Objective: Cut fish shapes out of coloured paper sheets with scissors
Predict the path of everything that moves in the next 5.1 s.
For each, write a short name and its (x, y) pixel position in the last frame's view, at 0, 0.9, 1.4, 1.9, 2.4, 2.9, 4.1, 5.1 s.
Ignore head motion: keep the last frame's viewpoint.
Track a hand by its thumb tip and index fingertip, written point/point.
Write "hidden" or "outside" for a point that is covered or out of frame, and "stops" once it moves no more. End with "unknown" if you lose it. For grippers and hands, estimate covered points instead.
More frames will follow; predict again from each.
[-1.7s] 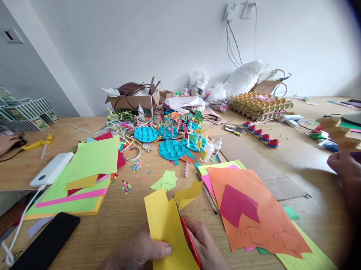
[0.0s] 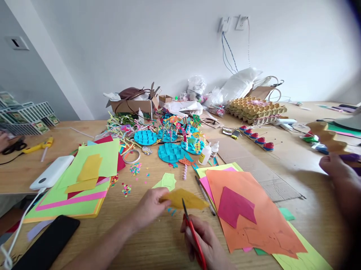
red-handled scissors: (191, 229) (199, 201) (182, 229) (181, 225) (181, 223) (181, 223) (181, 228) (183, 228)
yellow paper with several fish drawings: (184, 200) (175, 188) (162, 174) (166, 178) (166, 180) (169, 185) (168, 190) (173, 198)
left hand: (173, 203)/(178, 202) (168, 196)/(169, 182) (161, 184)/(159, 175) (166, 188)/(164, 180) (162, 188)/(161, 173) (166, 193)/(165, 180) (165, 192)/(165, 182) (169, 202)/(172, 190)
right hand: (186, 224)/(186, 237) (188, 201)/(190, 201) (177, 229)/(187, 247) (175, 222)/(183, 240) (174, 220)/(183, 237) (174, 220)/(182, 236) (171, 217)/(176, 237) (171, 215)/(178, 239)

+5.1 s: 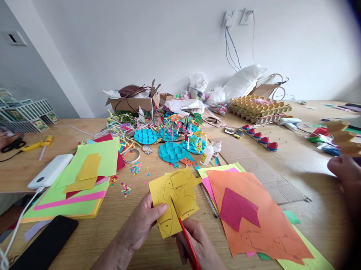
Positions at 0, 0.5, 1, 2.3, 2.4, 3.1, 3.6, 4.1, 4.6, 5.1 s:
red-handled scissors: (184, 232) (184, 233) hidden (188, 232) (188, 233) (189, 235) (187, 236) (187, 238) stops
yellow paper with several fish drawings: (174, 200) (173, 200) (163, 196) (175, 206) (175, 207) (176, 209) (172, 210) (174, 215) stops
left hand: (170, 204)/(172, 191) (167, 198)/(168, 187) (162, 196)/(165, 185) (173, 206)/(174, 184) (173, 207)/(175, 185) (172, 205)/(177, 189) (171, 203)/(177, 194) (173, 205)/(177, 200) (172, 206)/(173, 206) (172, 207)/(173, 206)

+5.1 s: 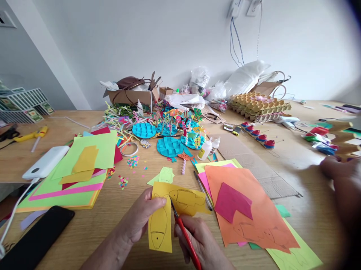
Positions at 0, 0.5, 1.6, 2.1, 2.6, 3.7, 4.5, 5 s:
yellow paper with several fish drawings: (171, 207) (172, 208) (172, 209) (171, 209) (172, 210) (173, 214) (178, 211) (188, 203)
left hand: (169, 198)/(170, 198) (168, 196)/(170, 197) (169, 197)/(170, 198) (169, 198)/(171, 199) (170, 199)/(173, 199) (174, 206)/(183, 202) (176, 209)/(183, 208) (173, 206)/(178, 207)
right hand: (173, 222)/(183, 243) (173, 223)/(182, 243) (173, 223)/(183, 244) (173, 222)/(181, 244) (174, 220)/(180, 242) (171, 218)/(175, 240) (176, 214)/(175, 235) (184, 211)/(177, 230)

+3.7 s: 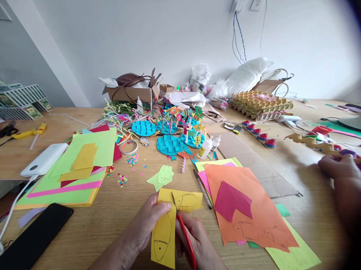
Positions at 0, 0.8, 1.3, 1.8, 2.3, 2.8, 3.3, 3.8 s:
red-handled scissors: (183, 227) (184, 224) (186, 224) (192, 197) (198, 200) (210, 192) (196, 189) (204, 179)
yellow paper with several fish drawings: (172, 213) (177, 210) (188, 202) (188, 202) (179, 224) (181, 199) (173, 200) (171, 185)
yellow paper strip with one fish drawing: hidden hidden (164, 222) (163, 216) (160, 179) (171, 179) (171, 179) hidden
left hand: (174, 205)/(182, 201) (176, 207)/(183, 207) (173, 205)/(178, 206) (170, 209)/(176, 201) (170, 176)/(172, 169) (159, 179)/(170, 182) (167, 199)/(169, 197) (156, 182)/(163, 180)
right hand: (171, 217)/(174, 238) (175, 212)/(175, 234) (183, 209)/(177, 229) (194, 205)/(192, 201) (192, 217)/(192, 208) (197, 196)/(198, 191) (184, 196)/(187, 189) (188, 184)/(191, 176)

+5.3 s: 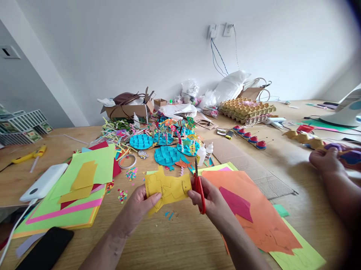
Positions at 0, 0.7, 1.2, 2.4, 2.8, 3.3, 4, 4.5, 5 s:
red-handled scissors: (199, 188) (175, 225) (174, 226) (173, 228) (172, 228) (172, 228) (172, 228) (174, 230) (175, 232)
yellow paper with several fish drawings: (168, 188) (161, 181) (161, 183) (160, 187) (160, 187) (161, 187) (162, 189) stops
left hand: (163, 194)/(169, 186) (160, 187)/(163, 185) (161, 189)/(164, 184) (159, 192)/(161, 188) (160, 192)/(161, 191) (160, 193)/(162, 193) (159, 192)/(162, 187) (161, 192)/(163, 181) (163, 193)/(165, 192)
right hand: (187, 191)/(189, 189) (169, 219)/(177, 236) (167, 219)/(175, 237) (165, 220)/(172, 240) (164, 221)/(172, 238) (165, 221)/(172, 239) (165, 221)/(174, 240) (165, 221)/(166, 240) (167, 219)/(166, 237)

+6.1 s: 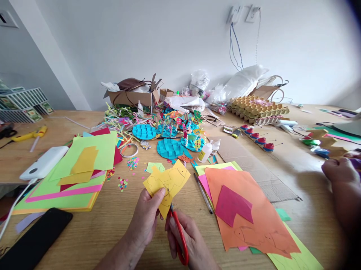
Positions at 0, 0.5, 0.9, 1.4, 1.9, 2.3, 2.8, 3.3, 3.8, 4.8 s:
yellow paper with several fish drawings: (166, 184) (168, 186) (169, 187) (170, 190) (171, 195) (172, 198) (172, 200) (172, 202) (170, 200) (163, 207)
left hand: (167, 187)/(168, 188) (167, 189)/(169, 189) (167, 190)/(167, 190) (168, 193)/(172, 190) (169, 196)/(175, 187) (170, 199)/(175, 190) (169, 202)/(175, 193) (170, 203)/(175, 192) (166, 198)/(172, 191) (169, 203)/(168, 205)
right hand: (170, 212)/(169, 233) (169, 212)/(169, 232) (171, 215)/(170, 235) (172, 216)/(171, 237) (172, 218)/(176, 242) (172, 221)/(179, 243) (173, 224)/(181, 246) (172, 224)/(177, 245) (169, 222)/(175, 244) (170, 220)/(174, 240)

